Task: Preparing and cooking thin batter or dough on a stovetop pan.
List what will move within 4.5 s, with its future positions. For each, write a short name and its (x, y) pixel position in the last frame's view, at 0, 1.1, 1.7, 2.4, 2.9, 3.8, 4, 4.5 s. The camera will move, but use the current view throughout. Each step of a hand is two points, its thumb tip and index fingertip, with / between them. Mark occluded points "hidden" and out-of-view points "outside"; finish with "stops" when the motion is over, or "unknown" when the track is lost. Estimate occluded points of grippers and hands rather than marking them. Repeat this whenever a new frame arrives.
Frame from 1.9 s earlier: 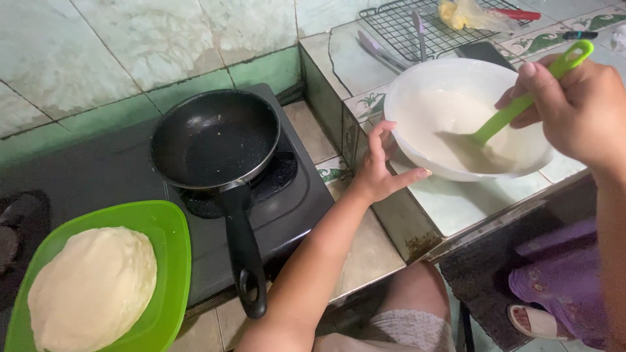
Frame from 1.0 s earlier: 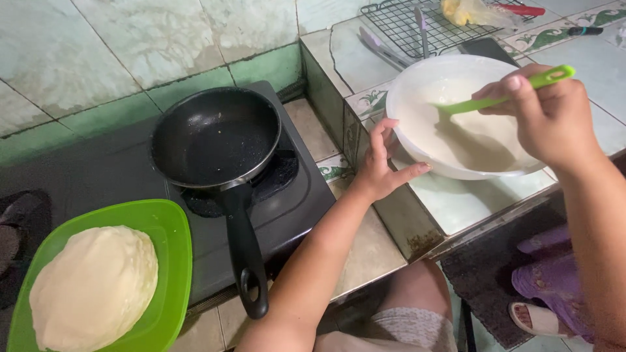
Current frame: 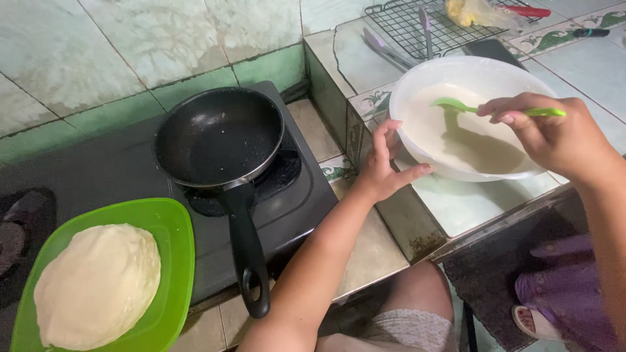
green plastic ladle: (492, 110) (505, 115) (548, 117) hidden hidden (522, 133) (529, 112) hidden
right hand: (503, 114)/(491, 110) (546, 95)/(531, 118) (615, 93)/(583, 113) unknown

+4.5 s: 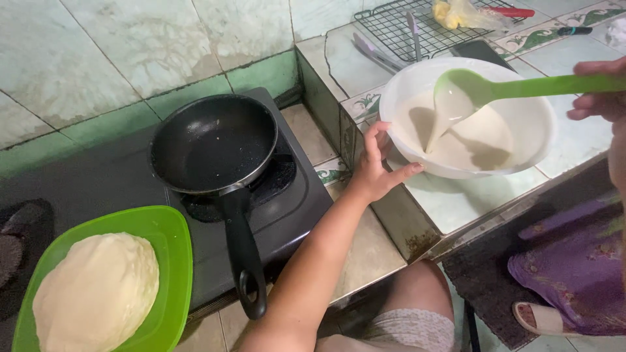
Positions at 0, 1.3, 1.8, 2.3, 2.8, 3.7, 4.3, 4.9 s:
green plastic ladle: hidden (489, 118) (531, 104) (497, 114) (529, 104) (506, 102) (517, 115) (523, 123)

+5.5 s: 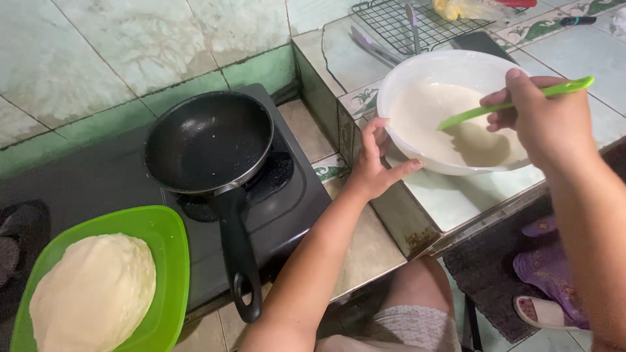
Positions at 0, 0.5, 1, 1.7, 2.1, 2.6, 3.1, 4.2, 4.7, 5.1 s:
green plastic ladle: (499, 107) (537, 94) (525, 114) (517, 107) (528, 84) (529, 109) (497, 107) (534, 70) (504, 101) (504, 127)
left hand: (418, 164)/(388, 120) (421, 165)/(390, 120) (419, 165)/(390, 120) (418, 164)/(388, 120) (419, 164)/(390, 119) (421, 165)/(390, 120) (420, 165)/(389, 119) (418, 164)/(388, 119) (419, 166)/(390, 120) (409, 156)/(387, 117)
right hand: (518, 69)/(502, 94) (550, 51)/(536, 85) (533, 71)/(521, 102) (522, 67)/(512, 97) (536, 44)/(527, 73) (553, 88)/(537, 104) (501, 124)/(495, 110) outside/(608, 74) (511, 93)/(506, 95) (506, 110)/(486, 120)

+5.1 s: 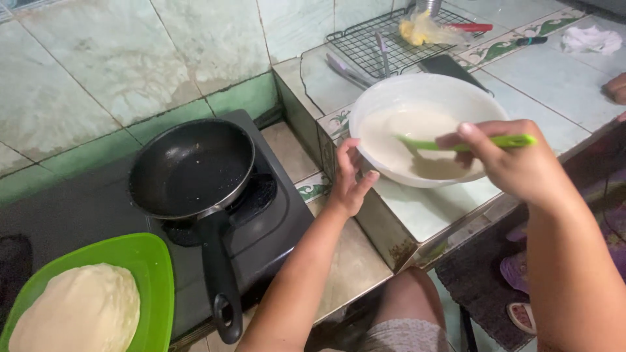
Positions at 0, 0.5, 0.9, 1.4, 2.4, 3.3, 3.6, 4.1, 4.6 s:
green plastic ladle: (458, 145) (483, 129) (462, 128) (462, 117) (433, 132) (458, 145) (468, 116) (460, 118) (480, 107)
white plastic bowl of batter: (428, 130) (426, 129) (407, 134) (404, 133) (403, 134) (419, 130) stops
left hand: (378, 175)/(357, 139) (370, 176)/(356, 138) (347, 168)/(329, 135) (359, 178)/(331, 134) (365, 180)/(333, 135) (350, 259)/(348, 224) (233, 276)/(275, 264) (213, 234)/(254, 231) (237, 221)/(241, 233)
right hand: (457, 130)/(443, 139) (513, 97)/(502, 98) (483, 100)/(473, 99) (465, 83)/(461, 91) (422, 138)/(422, 134) (461, 143)/(454, 138) (469, 146)/(471, 136) (480, 95)/(467, 113) (542, 65)/(504, 98)

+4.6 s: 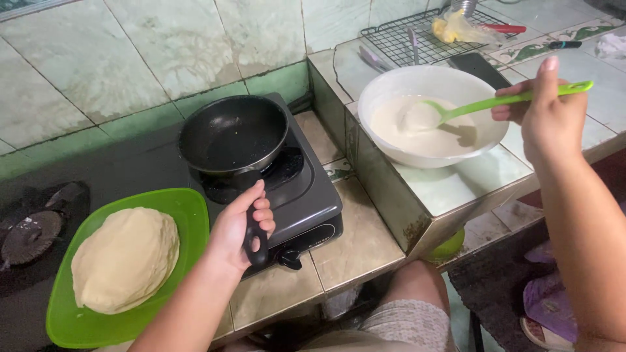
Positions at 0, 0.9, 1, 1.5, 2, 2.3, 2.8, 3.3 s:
green plastic ladle: (491, 102) (492, 100) (491, 99) (479, 106) (480, 101) (488, 85) (478, 73) (472, 67)
black frying pan: (235, 145) (256, 136) (259, 136) (269, 141) (273, 151) (277, 156) (284, 165) (282, 168)
left hand: (258, 183)/(260, 195) (246, 213)/(254, 225) (248, 219)/(255, 231) (255, 225)/(260, 236) (258, 231)/(256, 246) (259, 237)/(260, 249) (260, 247)/(265, 259) (260, 249)/(265, 260)
right hand: (553, 64)/(516, 95) (556, 61)/(521, 89) (541, 61)/(512, 89) (523, 66)/(497, 95) (547, 61)/(513, 89) (565, 48)/(529, 72) (560, 36)/(521, 62) (560, 36)/(521, 55)

